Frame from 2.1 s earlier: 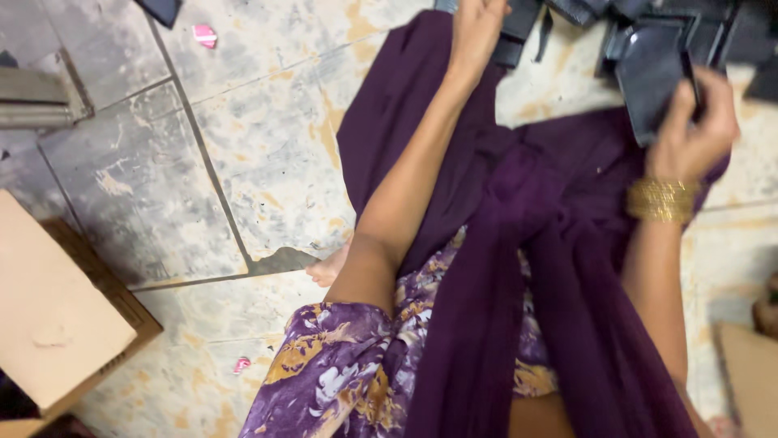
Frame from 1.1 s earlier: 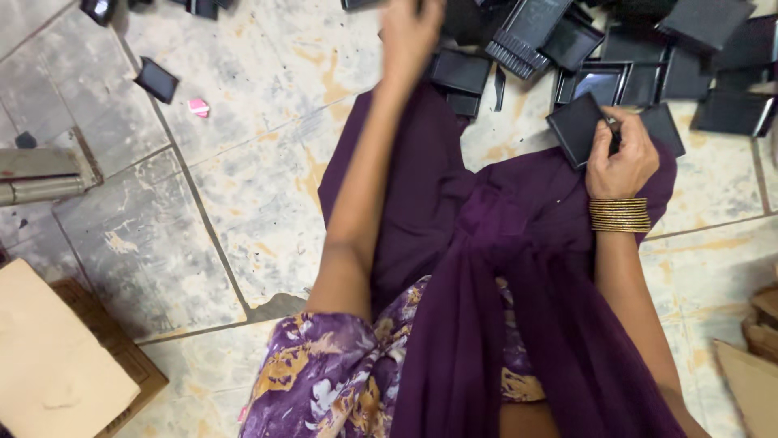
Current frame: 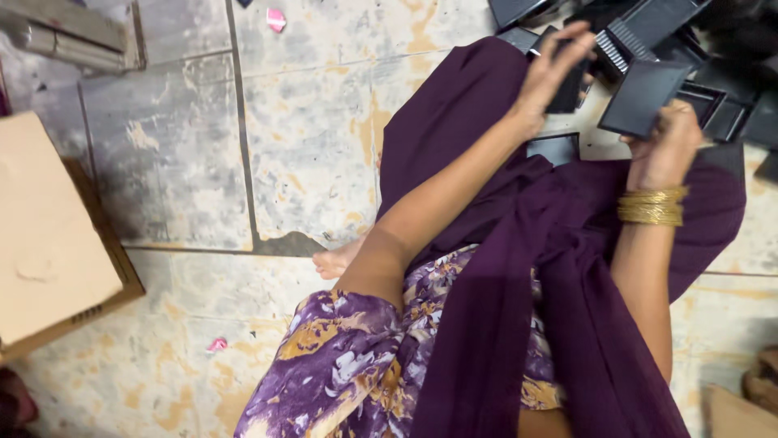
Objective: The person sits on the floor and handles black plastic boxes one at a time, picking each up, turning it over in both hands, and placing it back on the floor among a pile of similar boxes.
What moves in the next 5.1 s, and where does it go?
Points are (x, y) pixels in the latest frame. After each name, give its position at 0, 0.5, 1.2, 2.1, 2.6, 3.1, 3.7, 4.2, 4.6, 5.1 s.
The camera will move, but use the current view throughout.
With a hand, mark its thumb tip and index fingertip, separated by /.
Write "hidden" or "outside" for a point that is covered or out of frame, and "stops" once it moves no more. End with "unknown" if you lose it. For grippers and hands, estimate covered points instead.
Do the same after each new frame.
black plastic box lid: (642, 97) (608, 92) (599, 94) (602, 95) (579, 122) hidden hidden hidden hidden hidden
black ribbed plastic box: (566, 75) (589, 92) (583, 93) (588, 91) (571, 130) hidden hidden hidden hidden hidden
black plastic box lid: (553, 148) (553, 148) (553, 148) (553, 148) (553, 148) (572, 149) (638, 183) (664, 211) (700, 172) (695, 131)
left hand: (589, 34)/(594, 20) (586, 33)/(617, 38) (577, 44)/(601, 49) (574, 51)/(593, 41) (576, 59)/(564, 87) (587, 112)/(578, 99) (647, 164)/(665, 156) unknown
right hand: (654, 106)/(646, 100) (578, 127)/(616, 93) (583, 115)/(624, 70) (577, 120)/(628, 68) (575, 143)/(596, 120) outside (683, 149)/(638, 137) (631, 230)/(684, 212) (662, 199)/(720, 183) (666, 155)/(725, 119)

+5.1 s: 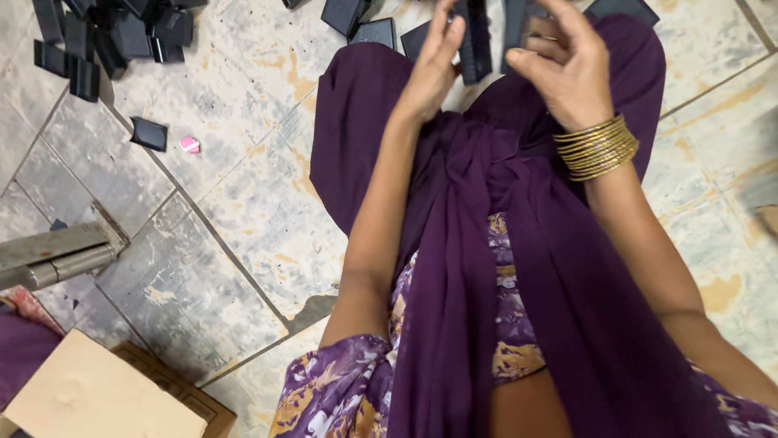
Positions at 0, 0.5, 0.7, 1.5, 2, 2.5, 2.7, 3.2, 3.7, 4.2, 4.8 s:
black plastic box lid: (514, 27) (496, 46) (492, 44) hidden hidden hidden hidden hidden hidden hidden hidden
black plastic box lid: hidden hidden hidden hidden hidden outside (580, 63) (594, 67) (495, 41) (487, 28) (484, 40)
black ribbed plastic box: hidden hidden hidden (453, 11) (453, 11) (453, 11) (453, 11) outside (476, 38) (471, 43) (470, 44)
left hand: (456, 23)/outside (468, 36)/(476, 0) (447, 28)/(461, 5) (358, 11)/(379, 19) (322, 17)/(342, 13) (439, 42)/(403, 15) (433, 51)/(417, 11) (476, 5)/outside (458, 22)/(490, 20) (456, 28)/outside (451, 35)/outside
right hand: (510, 59)/outside (489, 76)/(509, 22) (499, 64)/(522, 24) (750, 67)/(750, 24) unknown

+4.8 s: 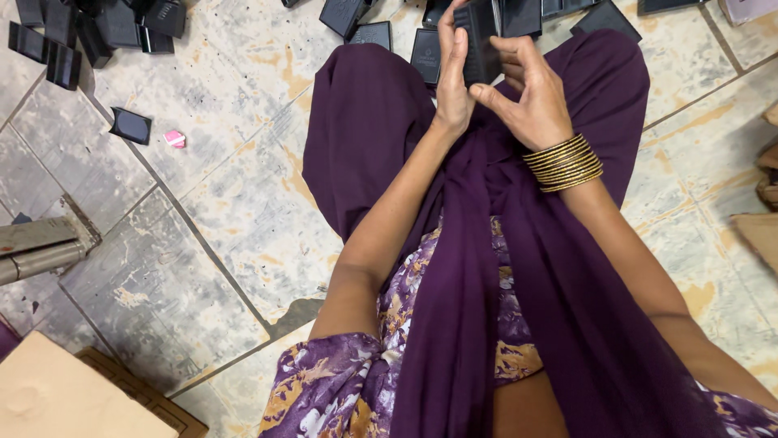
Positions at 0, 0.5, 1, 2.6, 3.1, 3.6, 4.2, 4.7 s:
black ribbed plastic box: (425, 56) (425, 56) hidden (438, 21) (453, 14) (489, 35) (481, 36) (488, 36)
black plastic box lid: (486, 40) (471, 80) (480, 77) hidden hidden hidden hidden hidden
black ribbed plastic box: (470, 45) (467, 90) (474, 90) hidden hidden hidden hidden hidden
black plastic box lid: hidden hidden hidden hidden (552, 80) (510, 27) (518, 22) (502, 34)
left hand: (454, 33)/(465, 1) (413, 25)/(442, 56) (432, 27)/(450, 60) (437, 18)/outside outside (459, 11)/outside (455, 14)/outside (466, 19)/outside
right hand: (473, 91)/(497, 40) (480, 104)/(484, 69) (490, 102)/(505, 78) unknown

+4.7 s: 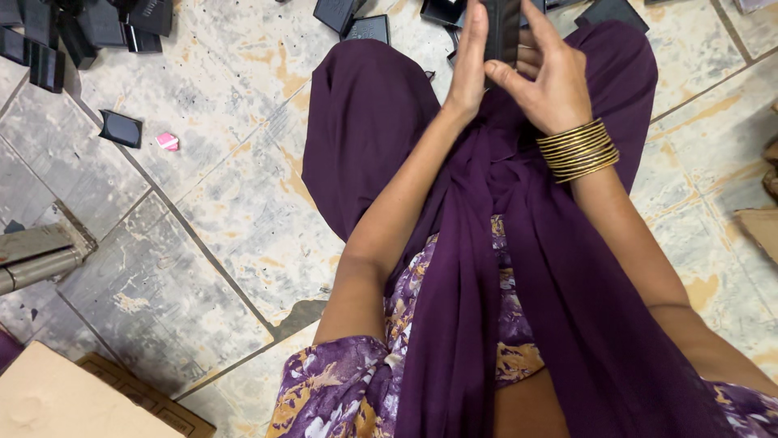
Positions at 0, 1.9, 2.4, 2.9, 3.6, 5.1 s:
black ribbed plastic box: hidden (454, 48) (350, 6) (377, 3) (464, 15) hidden
black plastic box lid: hidden hidden hidden outside (482, 2) hidden
left hand: (470, 14)/outside outside/(388, 2) (315, 1)/outside outside outside outside
right hand: (487, 66)/outside (455, 75)/(460, 55) unknown

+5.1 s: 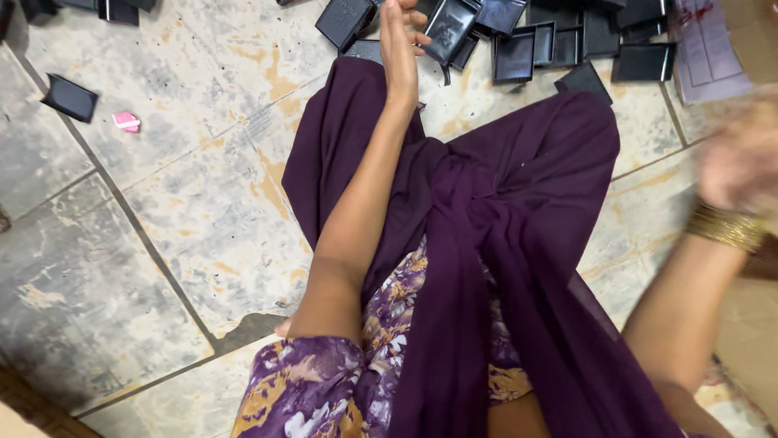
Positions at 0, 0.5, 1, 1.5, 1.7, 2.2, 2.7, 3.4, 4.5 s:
black ribbed plastic box: hidden hidden (444, 1) (482, 100) (511, 136) (544, 159) (520, 95) (514, 88) hidden
black plastic box lid: hidden hidden hidden hidden hidden (602, 123) (538, 94) (527, 89) hidden
left hand: (391, 5)/outside (388, 8)/(401, 8) outside (469, 21)/(505, 31) (526, 92)/(528, 60) (541, 181)/(555, 132) (512, 79)/(522, 55) (502, 76)/(516, 53) (427, 48)/(434, 40)

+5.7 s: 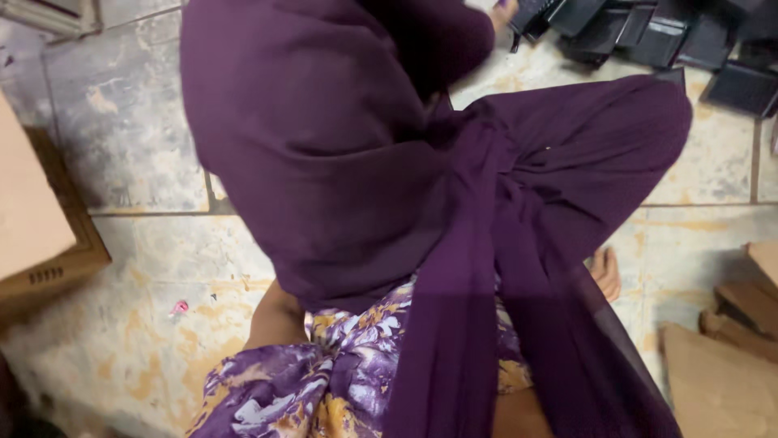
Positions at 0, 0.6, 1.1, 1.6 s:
left hand: (343, 207)/(329, 204) (360, 179)/(345, 176) (316, 185)/(300, 186) (196, 17)/(155, 17)
right hand: (585, 261)/(600, 255) (567, 236)/(590, 231) (570, 212)/(597, 201) unknown

